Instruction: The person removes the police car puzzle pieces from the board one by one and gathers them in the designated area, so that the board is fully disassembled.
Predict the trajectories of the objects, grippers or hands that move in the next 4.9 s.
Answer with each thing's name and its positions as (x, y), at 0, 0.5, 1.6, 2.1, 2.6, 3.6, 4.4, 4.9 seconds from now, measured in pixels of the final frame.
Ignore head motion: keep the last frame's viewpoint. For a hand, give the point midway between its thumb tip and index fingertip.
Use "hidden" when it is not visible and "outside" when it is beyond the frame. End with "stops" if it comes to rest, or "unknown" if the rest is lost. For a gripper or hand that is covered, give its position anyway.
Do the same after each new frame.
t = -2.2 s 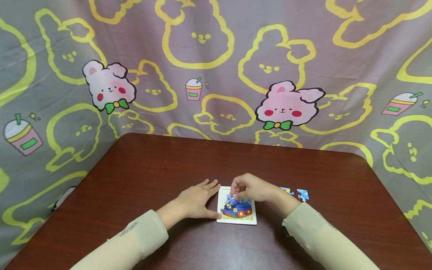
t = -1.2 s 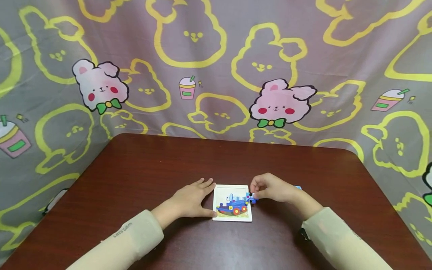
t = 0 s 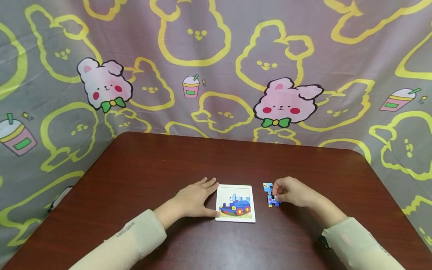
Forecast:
blue puzzle piece with white figure: (235, 202) (235, 202) (235, 202) (235, 201) (235, 201) (239, 201) (256, 202) (272, 203)
right hand: (274, 199) (273, 197) (236, 200) (236, 200) (235, 198) (239, 196) (256, 196) (272, 197)

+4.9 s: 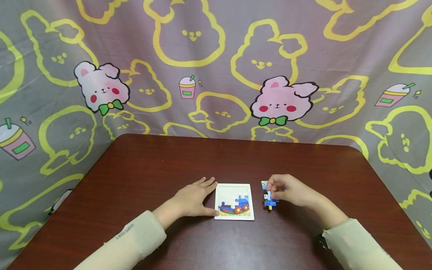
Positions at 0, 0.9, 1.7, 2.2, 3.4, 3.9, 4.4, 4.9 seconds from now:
blue puzzle piece with white figure: (269, 200) (287, 201) stops
right hand: (270, 195) (286, 195) (276, 192) (242, 200) (241, 199) (239, 203) stops

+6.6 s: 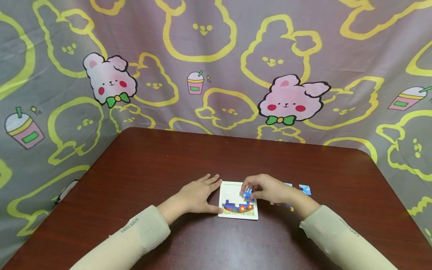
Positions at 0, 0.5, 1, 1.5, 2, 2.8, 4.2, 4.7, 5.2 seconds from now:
blue puzzle piece with car rear: (248, 194) (263, 192) (285, 188) (306, 195) (311, 205) stops
right hand: (245, 196) (260, 192) (284, 190) (304, 194) (307, 203) (309, 201) (230, 206) stops

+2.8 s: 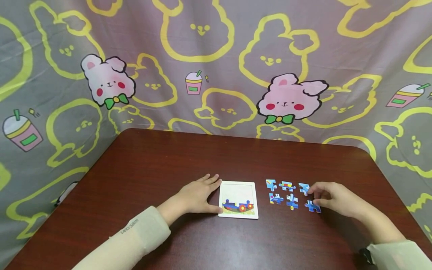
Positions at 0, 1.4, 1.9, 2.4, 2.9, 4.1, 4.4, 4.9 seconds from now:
corner puzzle piece with bumper: (227, 208) (227, 208) (228, 207) (228, 206) (228, 206) (243, 209) (250, 208) (266, 209)
right hand: (309, 199) (230, 206) (230, 206) (229, 204) (228, 204) (243, 203) (251, 203) (267, 204)

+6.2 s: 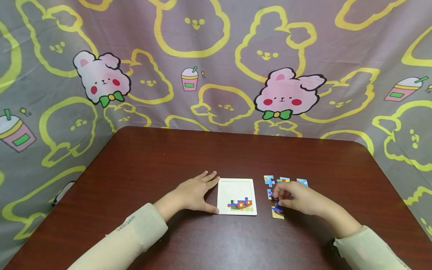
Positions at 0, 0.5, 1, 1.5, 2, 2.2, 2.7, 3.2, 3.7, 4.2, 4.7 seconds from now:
edge puzzle piece with red wheel: (237, 205) (237, 205) (237, 205) (237, 206) (236, 206) (236, 206) (235, 206) (235, 207) (243, 207) (257, 208) (277, 206)
right hand: (276, 202) (254, 200) (240, 205) (241, 207) (241, 206) (240, 206) (239, 205) (238, 206) (246, 206) (262, 206) (283, 205)

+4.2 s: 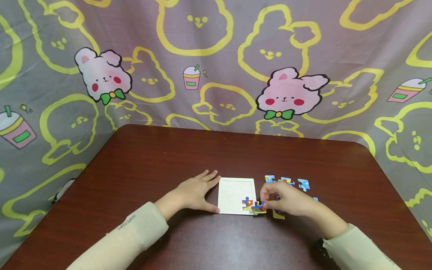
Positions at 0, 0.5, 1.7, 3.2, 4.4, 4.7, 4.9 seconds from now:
edge puzzle piece with red wheel: (259, 208) (279, 206) (299, 213) (295, 218) stops
right hand: (263, 206) (284, 206) (302, 212) (248, 202) stops

